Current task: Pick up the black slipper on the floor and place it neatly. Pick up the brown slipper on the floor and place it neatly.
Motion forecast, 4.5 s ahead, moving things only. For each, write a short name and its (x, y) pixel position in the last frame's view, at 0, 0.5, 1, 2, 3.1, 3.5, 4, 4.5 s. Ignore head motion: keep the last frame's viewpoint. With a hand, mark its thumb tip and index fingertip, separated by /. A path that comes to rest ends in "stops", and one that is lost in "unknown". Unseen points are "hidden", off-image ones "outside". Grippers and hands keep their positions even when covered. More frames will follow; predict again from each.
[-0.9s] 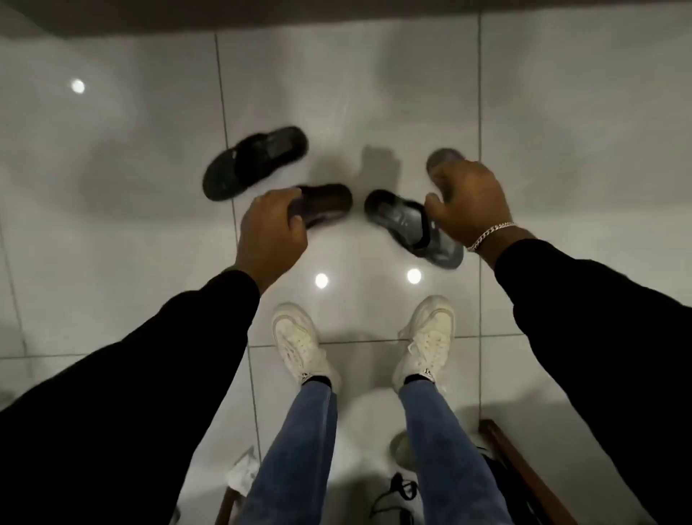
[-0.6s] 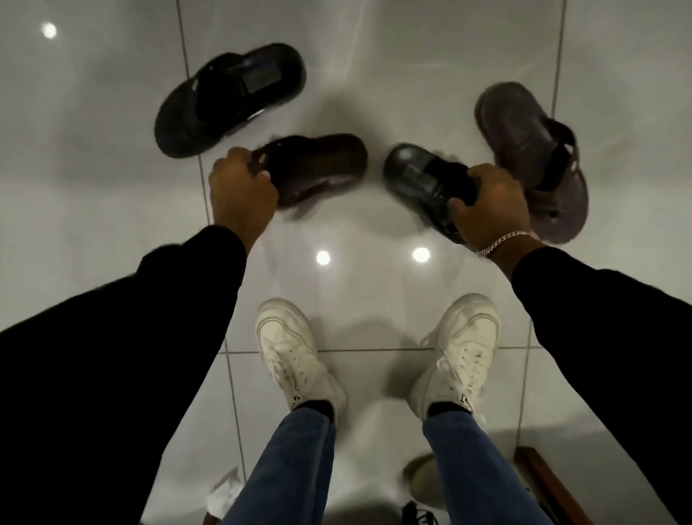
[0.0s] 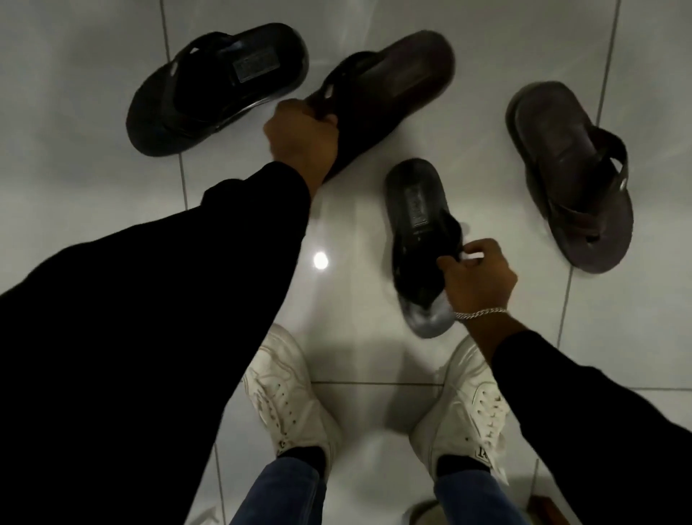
black slipper: (215, 89) (200, 80) (152, 134) (18, 142) (67, 140) hidden hidden hidden
black slipper: (424, 247) (332, 233) (246, 183) (150, 146) stops
brown slipper: (370, 103) (388, 64) (388, 64) (388, 64) (388, 64) (405, 69) (458, 107) (468, 121)
brown slipper: (572, 176) (572, 176) (572, 176) (572, 176) (572, 176) (564, 163) (544, 107) (562, 109)
left hand: (333, 115)/(316, 123) (190, 133)/(204, 109) (187, 166)/(194, 175) (64, 158)/(68, 159) (307, 117)/(294, 57) (397, 118)/(403, 85) (464, 157)/(474, 122) (402, 118)/(381, 66)
right hand: (445, 257)/(462, 251) (334, 250)/(354, 261) (225, 200)/(257, 211) (219, 211)/(209, 154) (466, 158)/(476, 118) (564, 205)/(568, 189) (518, 145)/(523, 142) (519, 107)/(519, 120)

